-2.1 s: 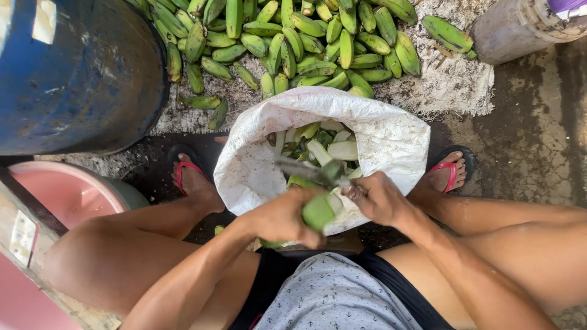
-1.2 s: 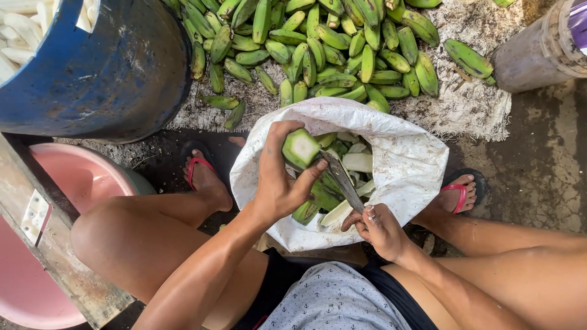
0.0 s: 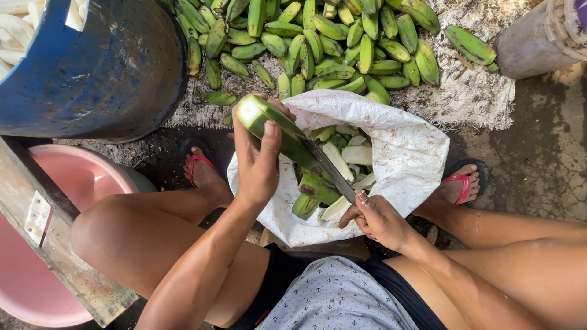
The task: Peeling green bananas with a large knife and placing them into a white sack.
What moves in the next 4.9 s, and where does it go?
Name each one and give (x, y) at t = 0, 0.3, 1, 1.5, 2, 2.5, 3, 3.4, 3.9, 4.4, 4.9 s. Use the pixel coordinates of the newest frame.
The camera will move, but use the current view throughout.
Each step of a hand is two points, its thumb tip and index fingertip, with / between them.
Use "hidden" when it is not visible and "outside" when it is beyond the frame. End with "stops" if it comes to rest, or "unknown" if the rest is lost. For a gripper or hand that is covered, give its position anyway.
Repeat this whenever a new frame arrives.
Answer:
large knife: (332, 171) (329, 167) (378, 120) (382, 92) (376, 98) (398, 84) (419, 75) (445, 67) (346, 113) (349, 114) (346, 118)
green banana: (278, 131) (276, 134) (315, 154) (351, 157) (352, 163) (348, 169) (322, 149) (260, 111) (315, 143) (335, 150) (338, 153)
left hand: (270, 124)/(265, 98) (262, 122)/(264, 101) (329, 143)/(313, 121) (361, 195)/(346, 131) (348, 194)/(341, 141) (340, 197)/(352, 163) (345, 157)/(320, 144) (284, 105)/(252, 107) (344, 147)/(305, 142) (356, 166)/(326, 130) (356, 174)/(328, 129)
right hand: (356, 188)/(362, 238) (356, 189)/(360, 233) (359, 181)/(353, 184) (351, 176)/(358, 174) (359, 178)/(361, 176) (362, 172)/(363, 159) (363, 162)/(364, 156) (383, 161)/(385, 150) (330, 181)/(342, 179) (335, 188)/(354, 189) (346, 178)/(358, 193)

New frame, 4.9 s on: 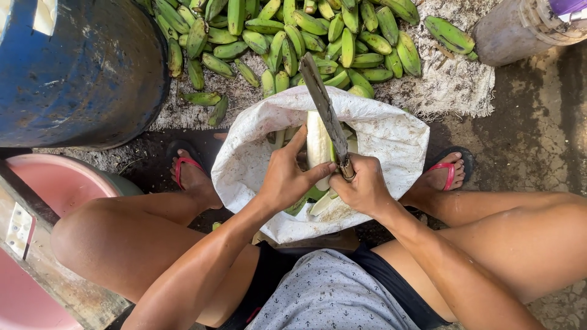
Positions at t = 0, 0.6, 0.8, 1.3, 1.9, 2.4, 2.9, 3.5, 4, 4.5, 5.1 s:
large knife: (326, 112) (348, 89) (349, 94) (368, 83) (396, 70) (318, 157) (289, 178) (401, 99) (426, 77) (460, 39) (373, 1)
green banana: (319, 147) (330, 167) (329, 165) (330, 170) (309, 164) (290, 153) (307, 153) (268, 128) hidden hidden hidden
left hand: (337, 166)/(308, 123) (334, 187)/(327, 136) (335, 191)/(325, 144) (335, 188)/(333, 142) (307, 143)/(311, 143) (287, 128)/(303, 140) (299, 140)/(317, 149) (262, 123)/(268, 124) (329, 199)/(331, 163) (320, 200)/(317, 166) (317, 219)/(316, 180)
right hand: (329, 171)/(341, 185) (334, 175)/(336, 164) (338, 176)/(340, 170) (344, 171)/(343, 166) (352, 148)/(355, 152) (357, 194)/(313, 212) (326, 187)/(307, 235) (380, 154)/(345, 178) (375, 151)/(357, 148) (404, 119)/(402, 132) (354, 22)/(375, 20)

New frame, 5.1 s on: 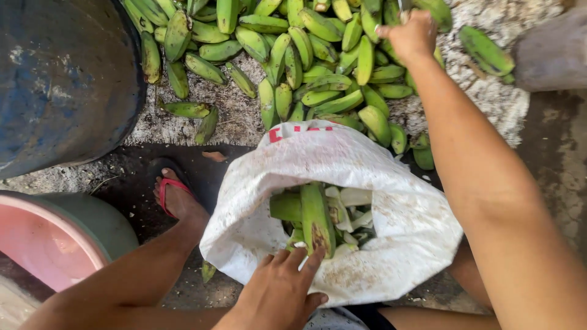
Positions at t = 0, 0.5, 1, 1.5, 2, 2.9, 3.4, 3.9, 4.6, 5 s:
large knife: (405, 7) (412, 43) (424, 109) (371, 247) (318, 273) (369, 212) (325, 290) (323, 301) (332, 268) (337, 252)
green banana: hidden hidden (357, 184) (324, 254) (324, 258) (309, 255) (319, 288) (326, 282) (306, 281) (281, 281)
left hand: (323, 300)/(323, 246) (315, 284)/(310, 236) (348, 281)/(334, 248) (328, 290)/(304, 251) (326, 291)/(302, 264) (302, 287)/(281, 249) outside/(337, 295) (333, 324)/(322, 309) (328, 307)/(306, 271) (306, 301)/(289, 246)
right hand: (377, 29)/(405, 34) (376, 15)/(381, 12) (419, 192)/(417, 197) (367, 287)/(362, 286) (357, 300)/(371, 308) (395, 253)/(352, 264) (367, 317)/(378, 311) (362, 319)/(381, 311) (373, 262)/(366, 285) (367, 286)/(334, 298)

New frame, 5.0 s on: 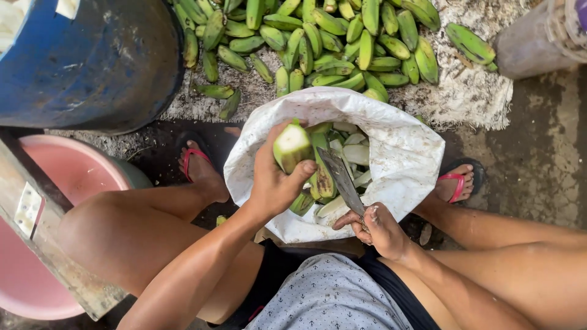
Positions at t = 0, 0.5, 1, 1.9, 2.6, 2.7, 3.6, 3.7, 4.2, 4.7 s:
large knife: (341, 181) (340, 184) (325, 161) (319, 151) (367, 124) (376, 99) (365, 92) (366, 86) (395, 77) (434, 75)
green banana: (293, 149) (297, 157) (292, 145) (290, 136) (299, 138) (314, 150) (342, 158) (342, 158) (339, 165) (320, 142)
left hand: (313, 161)/(301, 126) (320, 167)/(291, 128) (291, 144)/(302, 150) (275, 117)/(302, 116) (274, 104)/(295, 113) (297, 116)/(308, 131) (339, 183)/(329, 130) (339, 183)/(329, 131) (336, 185)/(342, 142) (336, 148)/(316, 128)
right hand: (367, 202)/(338, 228) (359, 197)/(368, 241) (357, 187)/(356, 217) (352, 182)/(360, 215) (360, 183)/(343, 194) (343, 170)/(333, 174) (354, 173)/(357, 169) (354, 170)/(354, 165) (364, 167)/(362, 162) (371, 154)/(366, 151)

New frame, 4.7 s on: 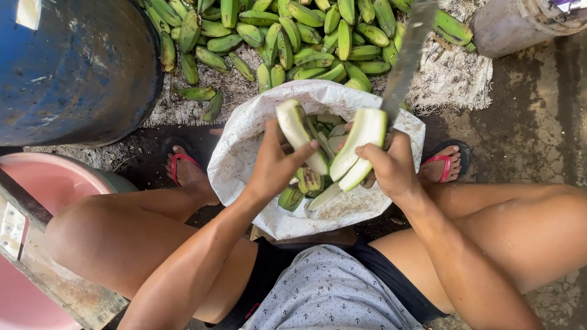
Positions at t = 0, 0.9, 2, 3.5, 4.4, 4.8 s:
large knife: (406, 60) (340, 87) (435, 58) (316, 134) (322, 94) (337, 90)
green banana: (302, 137) (324, 156) (252, 110) (298, 143) (313, 148) (323, 153)
left hand: (317, 142)/(297, 123) (331, 177)/(325, 121) (257, 114)/(232, 85) (323, 155)/(304, 125) (326, 149)/(311, 113) (331, 159)/(319, 119)
right hand: (352, 145)/(347, 142) (331, 168)/(335, 160) (377, 132)/(372, 117) (335, 164)/(334, 167) (320, 181)/(326, 160) (333, 164)/(337, 168)

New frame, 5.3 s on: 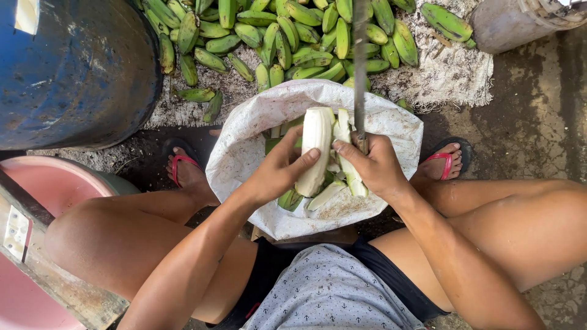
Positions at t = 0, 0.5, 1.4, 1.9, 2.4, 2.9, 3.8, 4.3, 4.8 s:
large knife: (360, 69) (345, 77) (341, 75) (364, 68) (411, 59) (288, 181) (329, 107) (334, 100) (323, 126)
green banana: (315, 149) (285, 148) (314, 157) (310, 153) (276, 148) (283, 141) (286, 152) (282, 156) hidden
left hand: (325, 150)/(322, 123) (285, 167)/(277, 137) (318, 173)/(313, 137) (322, 164)/(309, 127) (286, 143)/(286, 130) (270, 121)/(286, 127) (271, 126)/(304, 135) (284, 137)/(291, 143) (233, 104)/(291, 87)
right hand: (338, 142)/(347, 161) (364, 136)/(386, 155) (332, 153)/(332, 156) (342, 150)/(345, 158) (383, 127)/(388, 132) (322, 198)/(342, 190) (355, 137)/(367, 180) (361, 135)/(363, 175) (373, 146)/(324, 212)

